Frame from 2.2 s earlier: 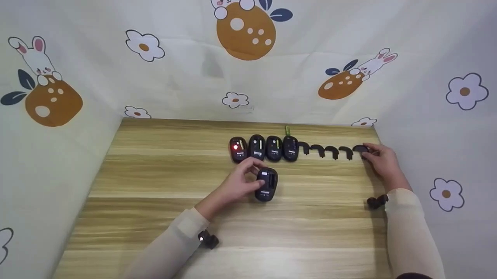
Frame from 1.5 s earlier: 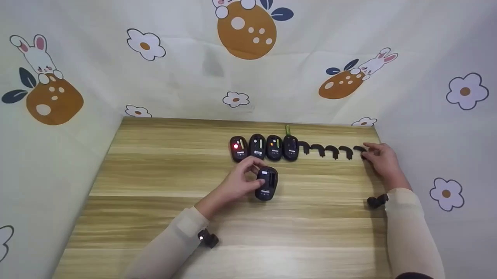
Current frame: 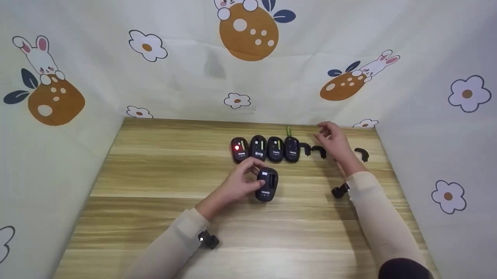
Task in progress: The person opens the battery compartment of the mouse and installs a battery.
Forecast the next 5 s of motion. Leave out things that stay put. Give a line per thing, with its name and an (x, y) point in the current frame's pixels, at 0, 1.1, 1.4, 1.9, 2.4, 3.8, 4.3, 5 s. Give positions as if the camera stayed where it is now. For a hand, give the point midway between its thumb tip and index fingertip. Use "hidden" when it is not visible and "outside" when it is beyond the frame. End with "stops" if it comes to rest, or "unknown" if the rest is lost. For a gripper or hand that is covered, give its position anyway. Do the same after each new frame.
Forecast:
green battery: (289, 132) (289, 132) (288, 130) (291, 129) (293, 130) (292, 136) (284, 145) (275, 165)
right hand: (313, 133) (285, 130) (284, 131) (285, 132) (289, 133) (290, 134) (284, 145) (273, 164)

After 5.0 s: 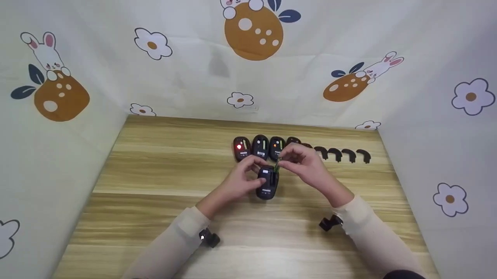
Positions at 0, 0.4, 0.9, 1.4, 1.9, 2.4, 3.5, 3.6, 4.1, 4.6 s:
black wireless mouse: (267, 183) (267, 183) (267, 183) (268, 182) (269, 178) (269, 177) (268, 177) (268, 177) (268, 174) (264, 170)
green battery: (277, 164) (274, 173) (274, 173) (274, 174) (274, 172) (274, 172) (272, 172) (272, 171) (273, 169) (268, 165)
right hand: (276, 163) (271, 171) (270, 176) (269, 177) (269, 171) (269, 170) (267, 177) (267, 178) (266, 176) (262, 173)

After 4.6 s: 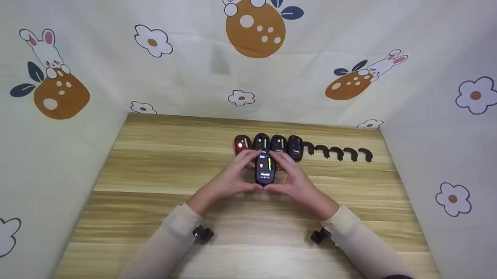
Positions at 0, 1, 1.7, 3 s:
black wireless mouse: (265, 169) (238, 158) (226, 149) (223, 149)
green battery: (269, 164) (243, 153) (231, 145) (227, 144)
left hand: (258, 171) (232, 161) (221, 152) (218, 151)
right hand: (263, 172) (239, 161) (225, 153) (221, 153)

